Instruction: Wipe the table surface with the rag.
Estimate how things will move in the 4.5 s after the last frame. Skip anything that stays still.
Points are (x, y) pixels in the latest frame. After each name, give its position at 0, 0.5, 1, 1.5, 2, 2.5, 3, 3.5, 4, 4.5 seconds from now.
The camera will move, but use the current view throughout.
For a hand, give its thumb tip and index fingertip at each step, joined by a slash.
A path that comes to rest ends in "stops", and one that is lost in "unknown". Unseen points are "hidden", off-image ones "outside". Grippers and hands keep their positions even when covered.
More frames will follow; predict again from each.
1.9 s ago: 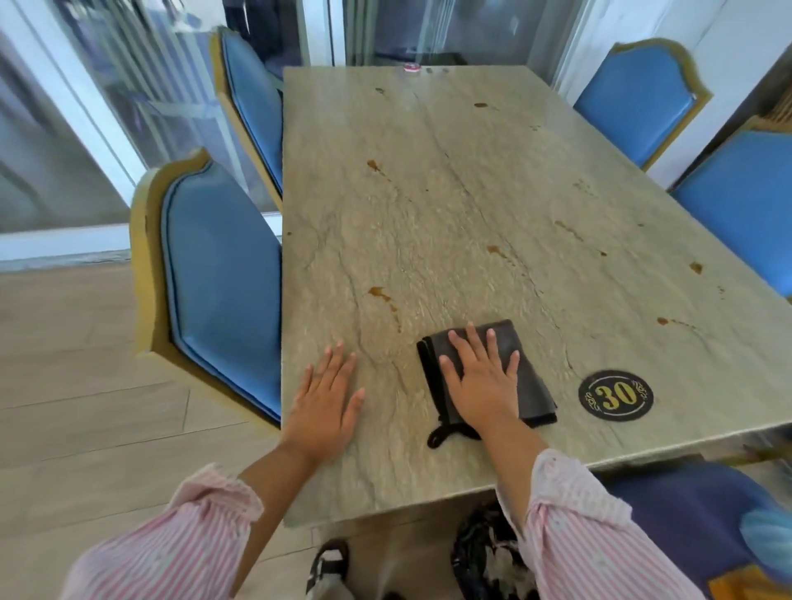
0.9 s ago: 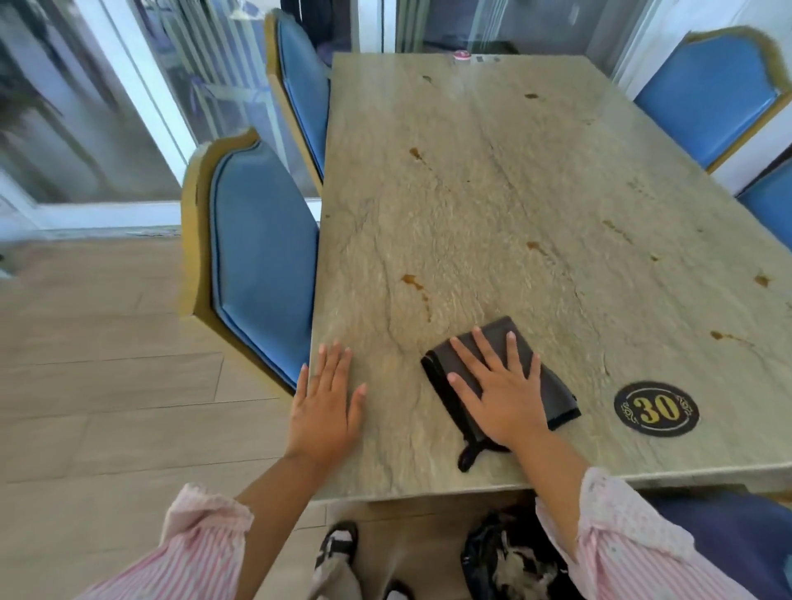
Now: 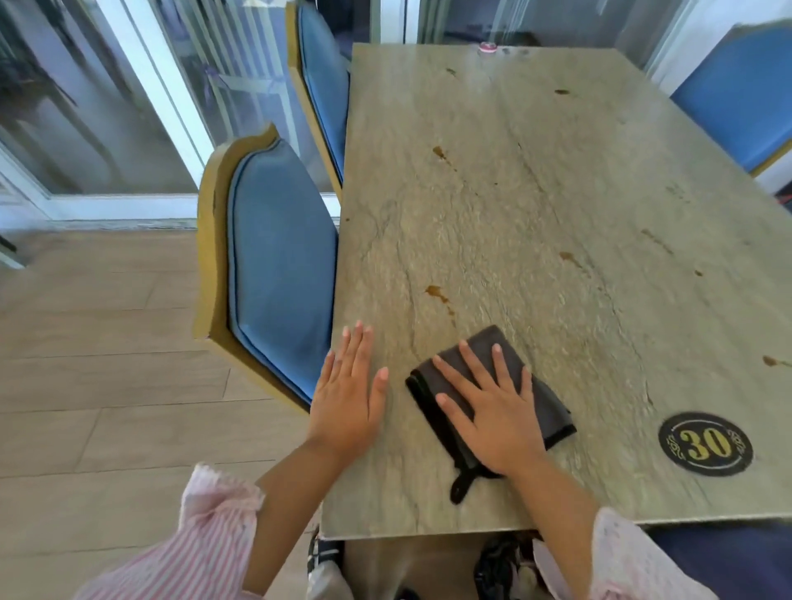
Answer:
folded dark gray rag: (490, 401) (512, 347) (499, 318) (460, 310) (437, 352) (499, 354) (484, 366) (473, 336) (417, 278) (390, 215)
left hand: (382, 368)/(364, 320) (384, 333)/(367, 297) (376, 330)/(366, 297) (373, 329)/(360, 294) (377, 327)/(363, 291) (393, 336)/(378, 296) (397, 337)/(382, 299) (423, 297)/(405, 263) (372, 174)/(386, 154) (354, 135)/(376, 123)
right hand: (443, 393)/(440, 351) (471, 331)/(478, 299) (461, 298)/(471, 273) (422, 299)/(424, 271) (390, 355)/(381, 322) (456, 340)/(459, 306) (443, 348)/(448, 313) (429, 317)/(437, 287) (383, 252)/(406, 235) (360, 196)/(380, 183)

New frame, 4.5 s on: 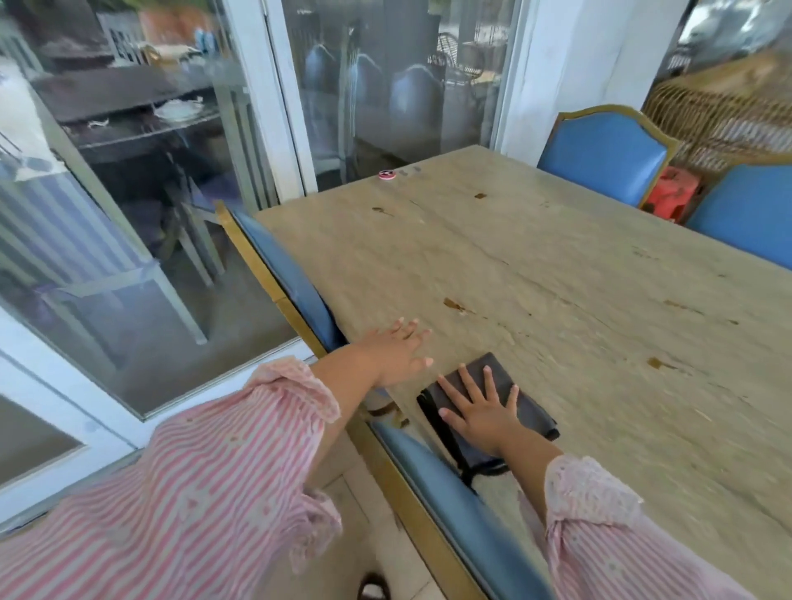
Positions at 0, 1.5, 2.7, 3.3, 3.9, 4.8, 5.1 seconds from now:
folded dark gray rag: (486, 412) (490, 340) (484, 323) (492, 315) (448, 339) (360, 265) (341, 235)
left hand: (432, 357)/(429, 324) (407, 314)/(407, 291) (406, 308)/(404, 290) (405, 306)/(402, 288) (392, 311)/(387, 293) (340, 228)/(352, 212) (327, 210)/(338, 195)
right hand: (439, 406)/(440, 374) (458, 327)/(473, 302) (454, 316)/(462, 294) (463, 308)/(471, 288) (415, 339)/(417, 312) (332, 261)/(342, 248) (316, 228)/(330, 219)

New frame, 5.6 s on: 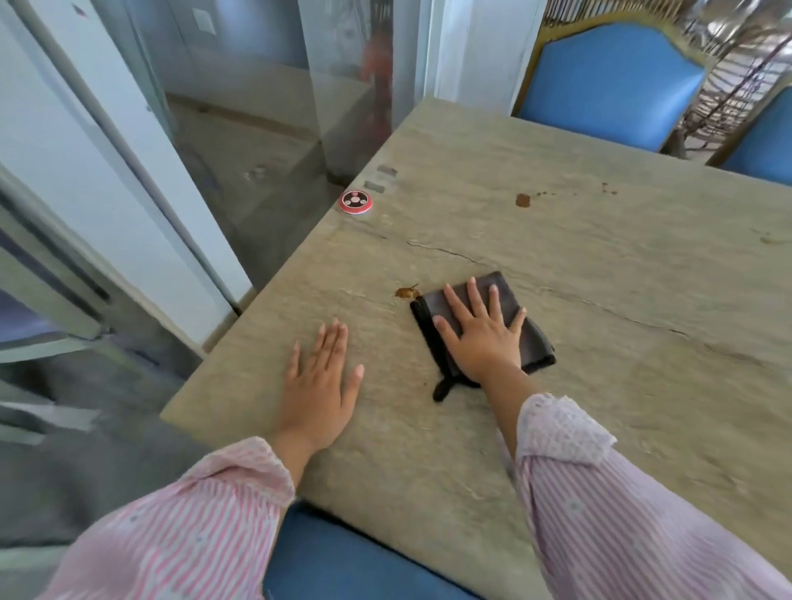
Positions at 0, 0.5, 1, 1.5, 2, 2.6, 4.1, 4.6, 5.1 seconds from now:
folded dark gray rag: (481, 329) (462, 305) (438, 286) (391, 276) (354, 312) (396, 450) (570, 299) (537, 271) (511, 255)
left hand: (356, 366)/(339, 322) (350, 358)/(336, 315) (355, 353)/(341, 310) (254, 376)/(244, 334) (249, 375)/(241, 330) (315, 364)/(313, 319) (482, 289)/(442, 263) stops
right hand: (437, 316)/(446, 284) (418, 292)/(426, 264) (395, 274)/(406, 250) (349, 268)/(358, 243) (307, 310)/(309, 279) (345, 477)/(324, 426) (534, 299)/(526, 265) (503, 267)/(500, 239) (478, 253)/(473, 228)

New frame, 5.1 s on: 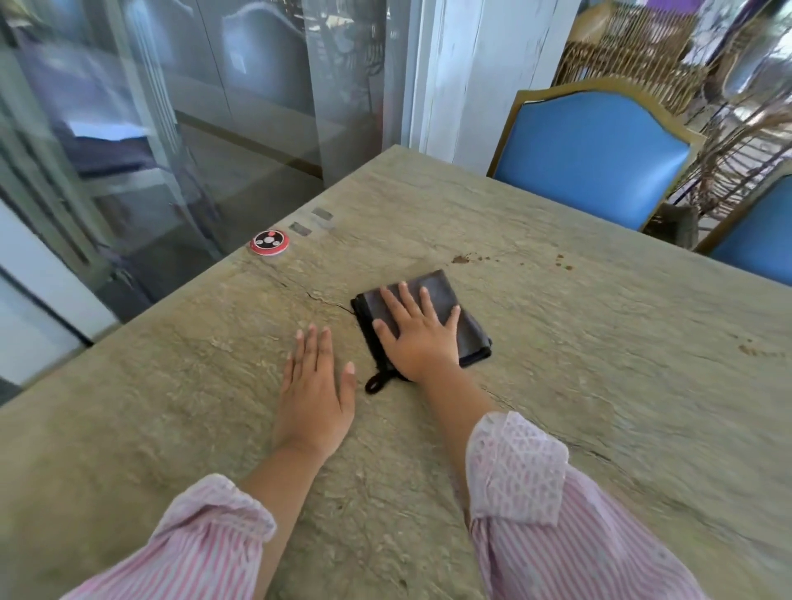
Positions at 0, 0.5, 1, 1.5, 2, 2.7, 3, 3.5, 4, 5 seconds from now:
folded dark gray rag: (421, 324) (550, 366) (390, 264) (515, 316) (585, 291) (529, 262) (526, 267) (505, 312) (413, 268) (541, 249)
left hand: (350, 365)/(322, 324) (302, 352)/(284, 319) (294, 356)/(282, 320) (323, 336)/(304, 307) (427, 310)/(400, 280) (429, 308)/(399, 277) (429, 307)/(399, 279) (429, 307)/(394, 269) (374, 319)/(348, 283) (477, 333)/(445, 296)
right hand: (378, 318)/(384, 287) (506, 341)/(527, 322) (357, 260)/(366, 238) (476, 310)/(484, 284) (550, 276)/(562, 260) (496, 250)/(509, 233) (493, 262)/(498, 242) (467, 307)/(481, 290) (397, 278)/(388, 260) (515, 253)/(516, 233)

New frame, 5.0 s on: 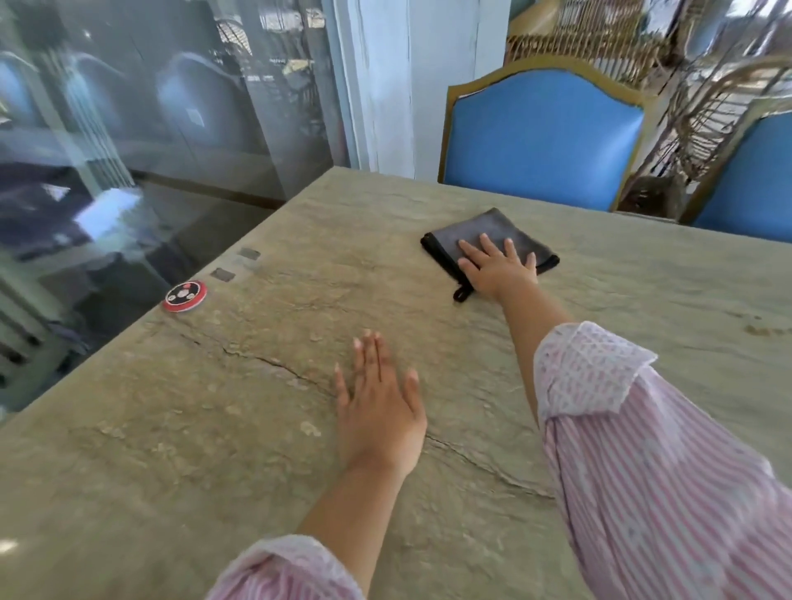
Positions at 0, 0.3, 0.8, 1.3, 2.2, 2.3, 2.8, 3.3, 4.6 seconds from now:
folded dark gray rag: (490, 250) (575, 273) (588, 478) outside hidden hidden hidden hidden outside
left hand: (407, 367)/(374, 325) (402, 363)/(370, 326) (451, 582)/(391, 433) outside unknown
right hand: (461, 259)/(461, 237) (542, 280)/(547, 260) (538, 503)/(540, 440) outside unknown

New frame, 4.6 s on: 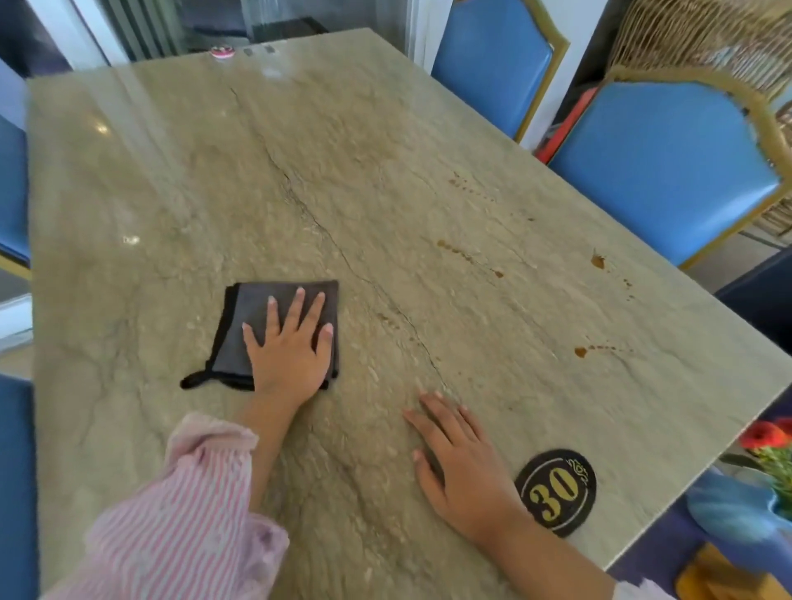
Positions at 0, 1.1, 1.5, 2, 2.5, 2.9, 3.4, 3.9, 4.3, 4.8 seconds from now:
folded dark gray rag: (276, 334) (328, 371) (381, 384) (392, 400) (482, 376) (509, 345) (555, 331) (545, 324) (554, 300) (537, 259)
left hand: (325, 325)/(316, 293) (385, 355)/(369, 321) (427, 371)/(418, 335) (437, 386)/(432, 348) (534, 370)/(523, 334) (554, 341)/(549, 309) (601, 330)/(595, 298) (595, 323)/(588, 290) (600, 303)/(599, 271) (583, 256)/(574, 231)
right hand: (414, 450)/(405, 412) (600, 451)/(568, 404) (602, 451)/(572, 404) (606, 452)/(571, 403) (688, 365)/(680, 338) (686, 363)/(679, 331) (685, 363)/(683, 331) (690, 319)/(688, 296) (681, 314)/(683, 287) (681, 312)/(685, 286)

